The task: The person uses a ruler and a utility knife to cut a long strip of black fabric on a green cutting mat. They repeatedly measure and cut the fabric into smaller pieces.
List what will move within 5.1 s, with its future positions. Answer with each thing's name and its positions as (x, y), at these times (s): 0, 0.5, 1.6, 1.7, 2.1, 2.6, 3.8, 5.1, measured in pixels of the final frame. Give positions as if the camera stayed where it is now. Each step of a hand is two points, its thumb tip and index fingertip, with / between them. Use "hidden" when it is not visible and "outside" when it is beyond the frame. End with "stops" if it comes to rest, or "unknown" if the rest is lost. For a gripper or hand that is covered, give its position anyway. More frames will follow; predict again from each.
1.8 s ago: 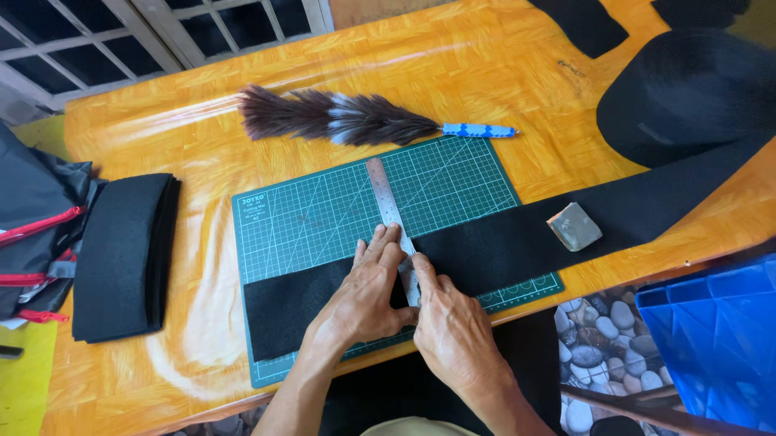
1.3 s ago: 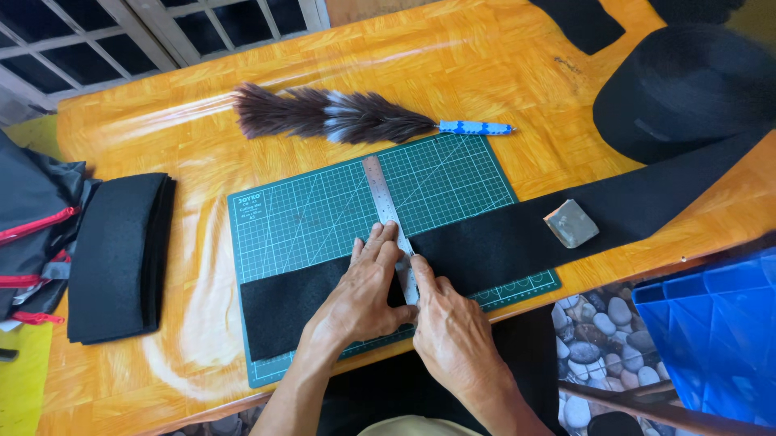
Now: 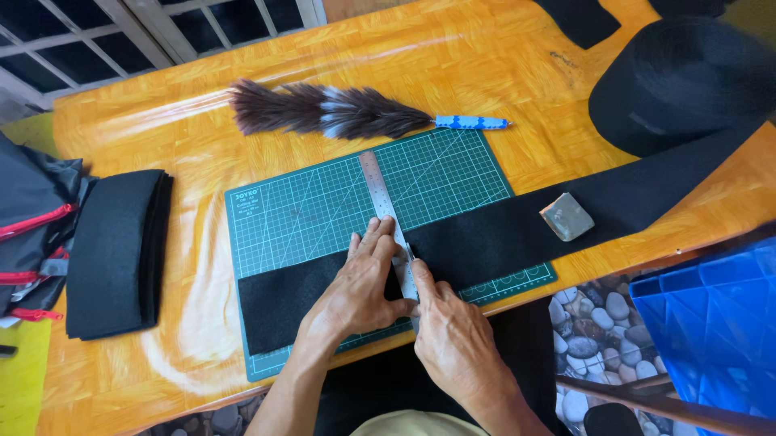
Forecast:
red utility knife: (416, 263) (416, 258) (410, 253) (410, 253) (411, 256) (414, 261) (418, 269) (426, 289)
right hand: (424, 312)/(414, 262) (418, 294)/(414, 247) (415, 295)/(408, 246) (417, 295)/(408, 247) (419, 299)/(411, 251) (423, 307)/(413, 256) (426, 316)/(417, 267) (445, 348)/(426, 288)

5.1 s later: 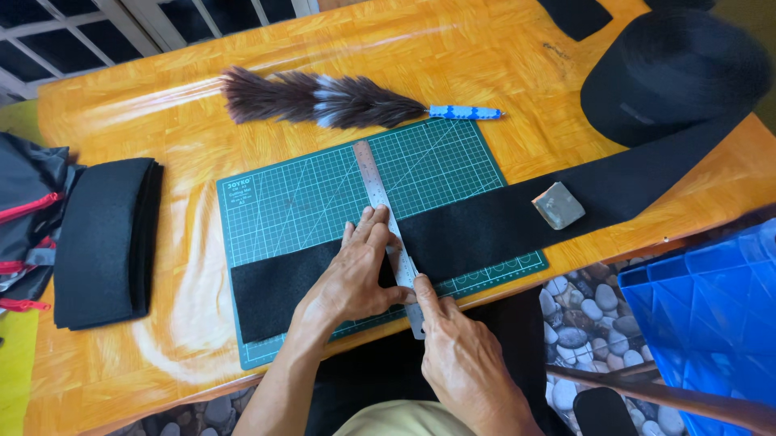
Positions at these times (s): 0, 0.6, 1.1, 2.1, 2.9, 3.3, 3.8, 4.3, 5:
red utility knife: (418, 277) (421, 285) (424, 291) (435, 314) (431, 231) (442, 186) (439, 116) (431, 127) (433, 129)
right hand: (437, 335)/(419, 276) (440, 344)/(422, 283) (439, 348)/(425, 292) (447, 372)/(437, 312) (412, 257)/(434, 219) (426, 206)/(430, 187) (419, 115)/(435, 107) (413, 128)/(428, 122) (414, 129)/(430, 124)

